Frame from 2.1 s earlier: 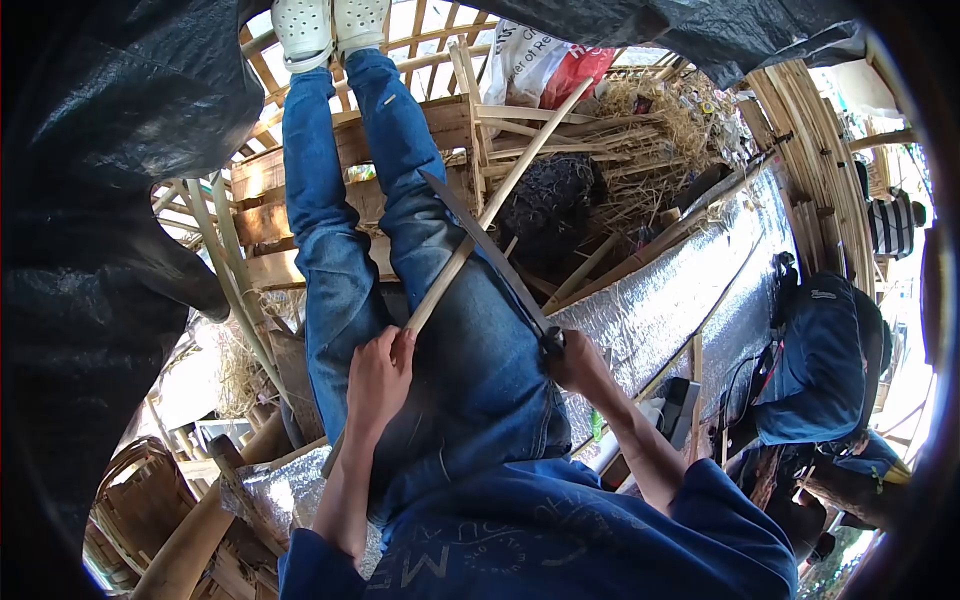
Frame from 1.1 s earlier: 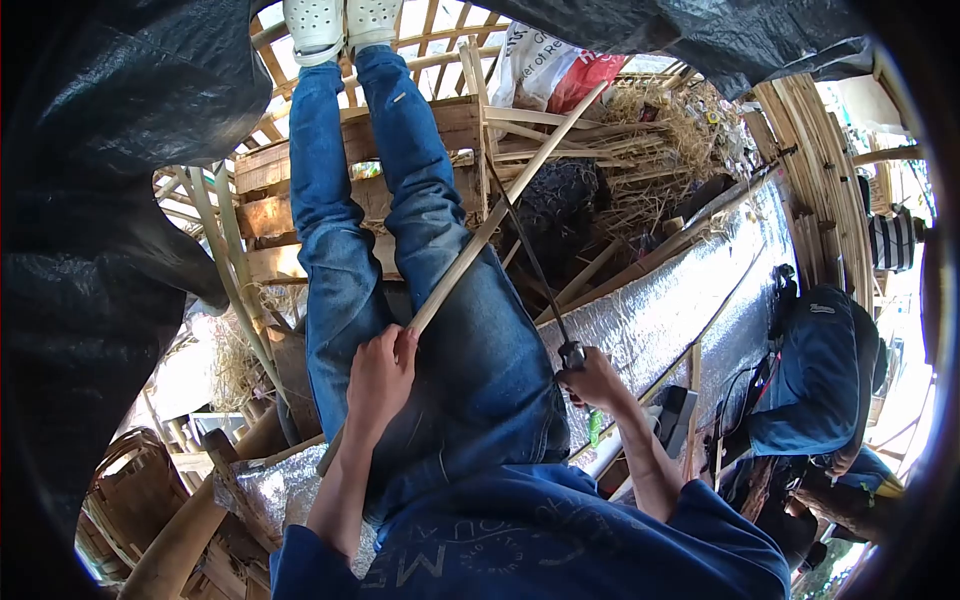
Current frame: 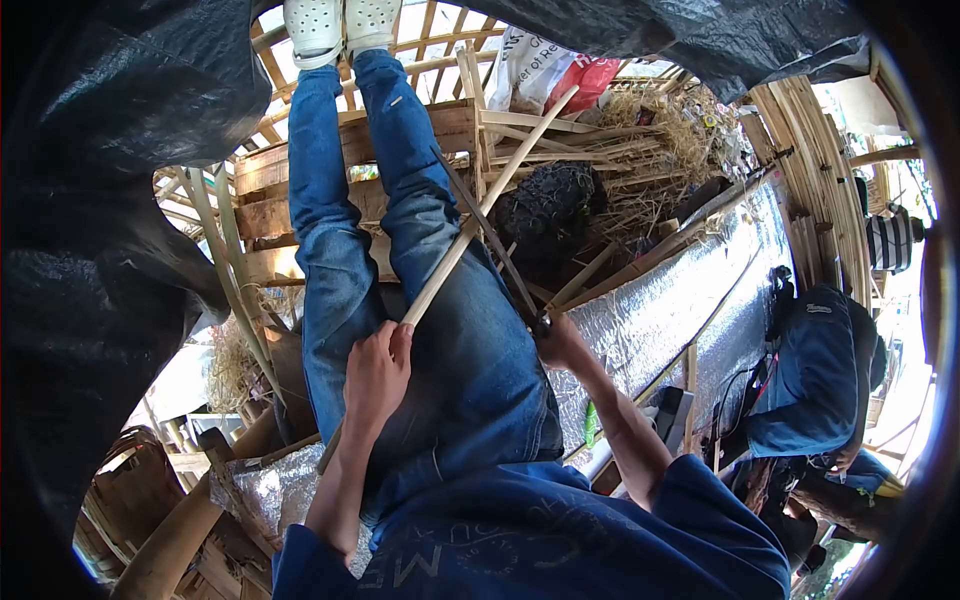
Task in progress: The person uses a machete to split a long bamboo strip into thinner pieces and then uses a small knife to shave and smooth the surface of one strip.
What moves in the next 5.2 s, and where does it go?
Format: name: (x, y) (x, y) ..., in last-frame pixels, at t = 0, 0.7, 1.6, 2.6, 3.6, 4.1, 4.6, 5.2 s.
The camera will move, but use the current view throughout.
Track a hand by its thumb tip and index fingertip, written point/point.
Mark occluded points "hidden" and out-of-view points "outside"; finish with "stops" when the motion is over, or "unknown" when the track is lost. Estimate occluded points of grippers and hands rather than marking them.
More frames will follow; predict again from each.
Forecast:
long bamboo strip: (458, 247) (456, 246) (456, 246) (462, 244) (422, 215) (436, 214) (427, 227) (414, 202)
black-handled machete: (495, 243) (484, 155) (480, 215) (497, 192) (642, 274) (684, 328) (676, 337) (676, 337)
left hand: (408, 326)/(400, 342) (406, 326)/(398, 342) (405, 326)/(399, 342) (411, 330)/(400, 347) (353, 335)/(357, 341) (360, 332)/(360, 331) (354, 342)/(352, 348) (388, 218)/(367, 225)
right hand: (531, 330)/(542, 310) (504, 234)/(513, 238) (520, 291)/(527, 280) (524, 276)/(534, 270) (618, 359)/(628, 358) (645, 362)/(651, 367) (593, 269)/(607, 247) (443, 205)/(443, 186)

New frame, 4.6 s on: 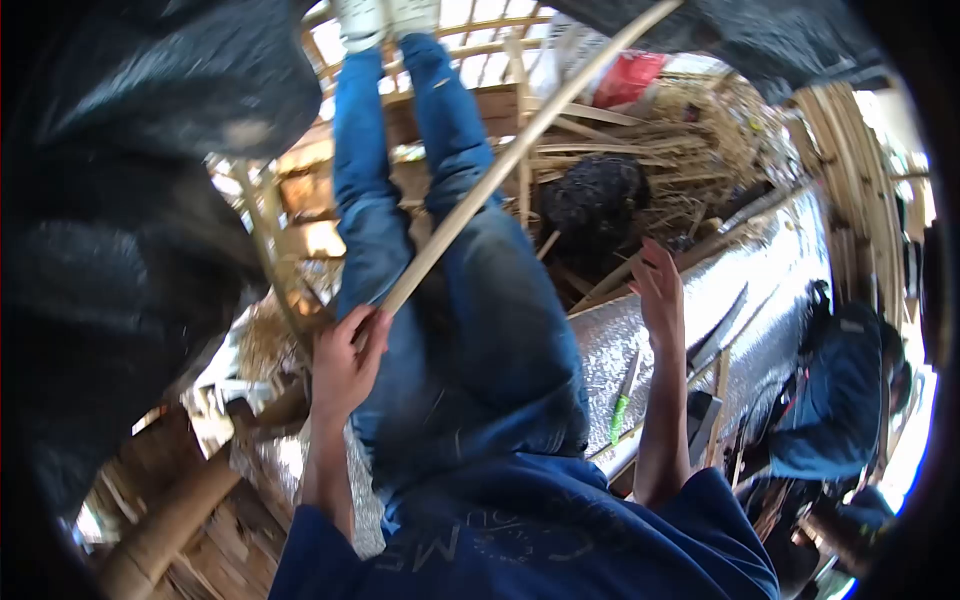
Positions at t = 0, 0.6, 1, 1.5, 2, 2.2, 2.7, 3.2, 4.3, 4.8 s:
long bamboo strip: (468, 207) (456, 183) (485, 168) (487, 165) stops
left hand: (387, 316)/(385, 322) (430, 198)/(409, 204) (457, 175)/(437, 177) stops
right hand: (632, 262)/(647, 241) (484, 186)/(486, 168) (291, 453)/(247, 422) (327, 370)/(273, 295) (331, 373)/(282, 295) (332, 360)/(281, 279) (334, 372)/(281, 292) (323, 373)/(304, 311) (372, 305)/(363, 256) (381, 384)/(355, 348)

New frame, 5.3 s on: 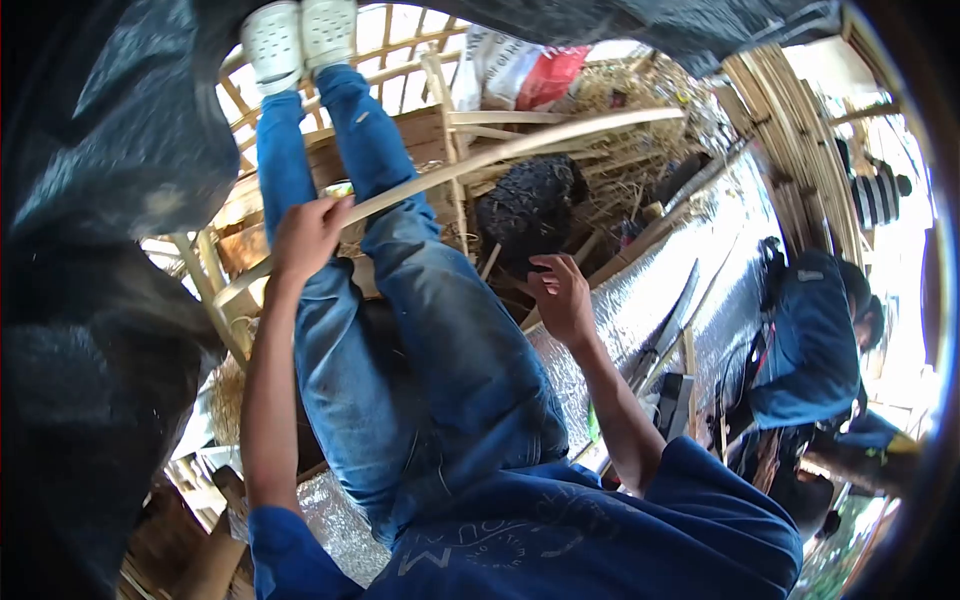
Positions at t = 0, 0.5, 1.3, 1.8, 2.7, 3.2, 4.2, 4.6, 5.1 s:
long bamboo strip: (427, 180) (378, 241) (435, 301) (465, 271) (454, 263) (453, 254) (449, 233) (453, 255) (445, 233)
small green-handled knife: (593, 423) (593, 423) (434, 291) (448, 342) (426, 341) (483, 220) (430, 267) (472, 225) (446, 290)
left hand: (348, 197)/(334, 213) (307, 358)/(306, 364) (394, 379)/(395, 384) (419, 348)/(429, 362) (404, 336)/(429, 348) (410, 345)/(425, 355) (392, 370)/(408, 381) (400, 382)/(410, 392) (389, 394)/(403, 401)
right hand: (535, 273)/(534, 259) (596, 382)/(611, 364) (478, 291)/(477, 268) (469, 349)/(476, 337) (456, 325)/(470, 324) (505, 232)/(506, 236) (473, 228)/(473, 226) (491, 208)/(498, 213) (457, 268)/(472, 283)

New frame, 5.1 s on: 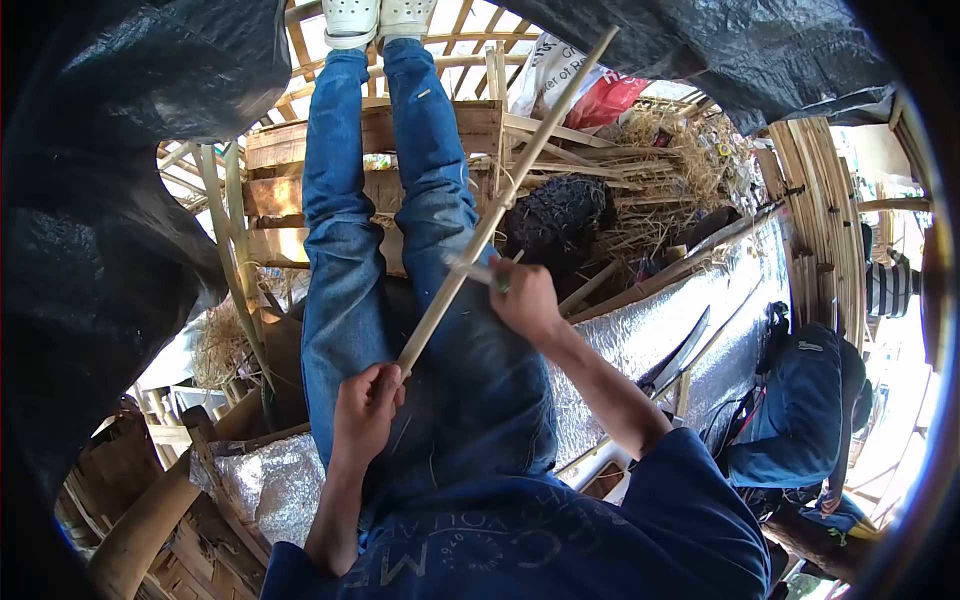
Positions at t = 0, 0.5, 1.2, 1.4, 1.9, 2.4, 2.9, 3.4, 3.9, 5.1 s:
long bamboo strip: (489, 222) (473, 274) (538, 280) (540, 278) (547, 273) (542, 279) stops
small green-handled knife: (483, 274) (549, 245) (607, 260) (578, 261) (588, 254) (618, 252) (601, 260) (587, 261) (581, 261) (537, 275)
left hand: (397, 368)/(408, 378) (363, 406)/(337, 431) (447, 309)/(425, 303) (450, 308)/(423, 306) (450, 308)/(424, 309) (452, 311)/(425, 310) (452, 310)/(425, 308) stops
right hand: (490, 260)/(500, 278) (553, 265)/(547, 261) (609, 278)/(597, 301) (587, 284)/(581, 307) (592, 275)/(584, 302) (616, 267)/(604, 294) (602, 279)/(590, 309) (592, 283)/(585, 311) (589, 281)/(580, 307) (594, 288)/(579, 312)

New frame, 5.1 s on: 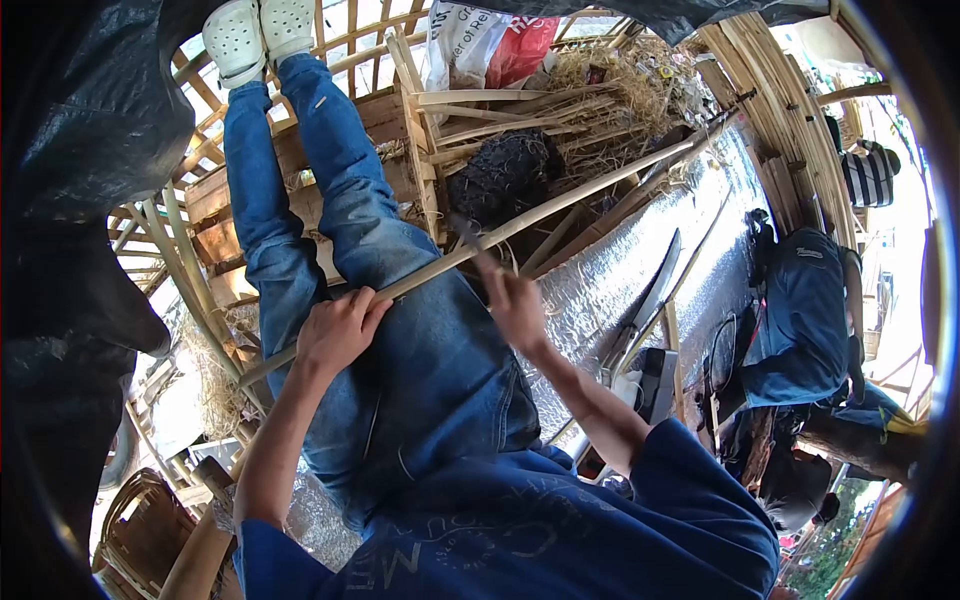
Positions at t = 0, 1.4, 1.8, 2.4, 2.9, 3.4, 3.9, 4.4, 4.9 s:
small green-handled knife: (473, 243) (513, 231) (466, 259) (484, 233) (542, 211) (475, 245) (550, 192) (493, 217) (456, 243)
right hand: (534, 241)/(527, 270) (519, 260)/(523, 276) (478, 291)/(489, 303) (490, 263)/(495, 290) (535, 239)/(537, 265) (489, 267)/(502, 292) (552, 207)/(552, 243) (497, 241)/(508, 272) (466, 266)/(480, 286)

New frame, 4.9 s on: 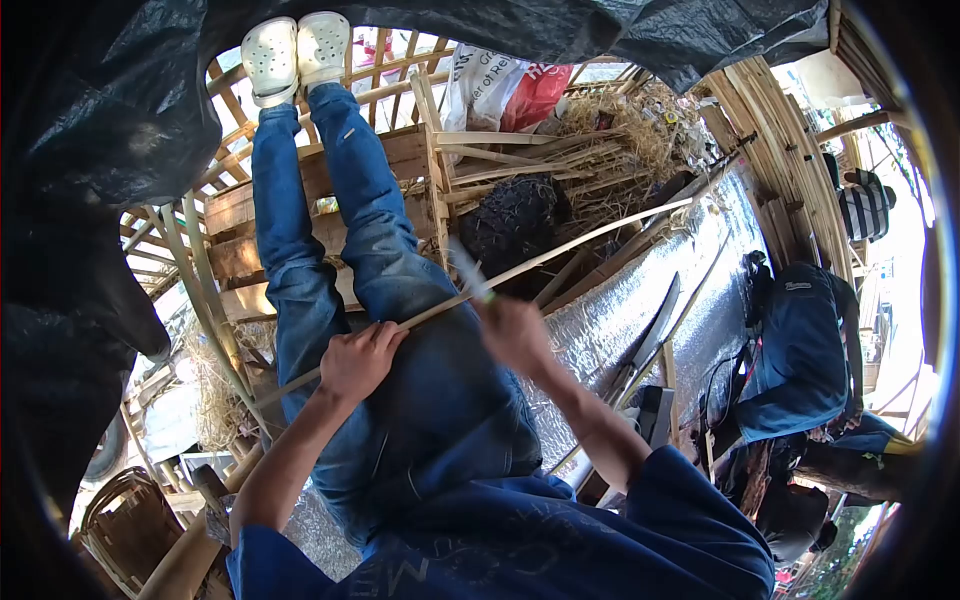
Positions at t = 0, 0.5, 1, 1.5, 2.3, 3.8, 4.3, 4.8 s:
long bamboo strip: (473, 291) (471, 294) (465, 288) (417, 325) (259, 584) (74, 489) (75, 443) (86, 437)
small green-handled knife: (473, 279) (453, 305) (499, 259) (515, 234) (87, 442) (53, 453) (106, 462) (112, 458)
left hand: (404, 333)/(388, 336) (400, 335)/(384, 338) (400, 339)/(382, 344) (387, 359)/(372, 358) outside/(313, 592) (155, 557)/(163, 544) (145, 508)/(158, 502) (149, 503)/(168, 497)
right hand: (481, 301)/(492, 321) (465, 326)/(483, 340) (505, 283)/(513, 308) (521, 256)/(530, 279) (142, 506)/(125, 423) (69, 473)/(74, 437) (106, 463)/(109, 425) (113, 455)/(110, 433)

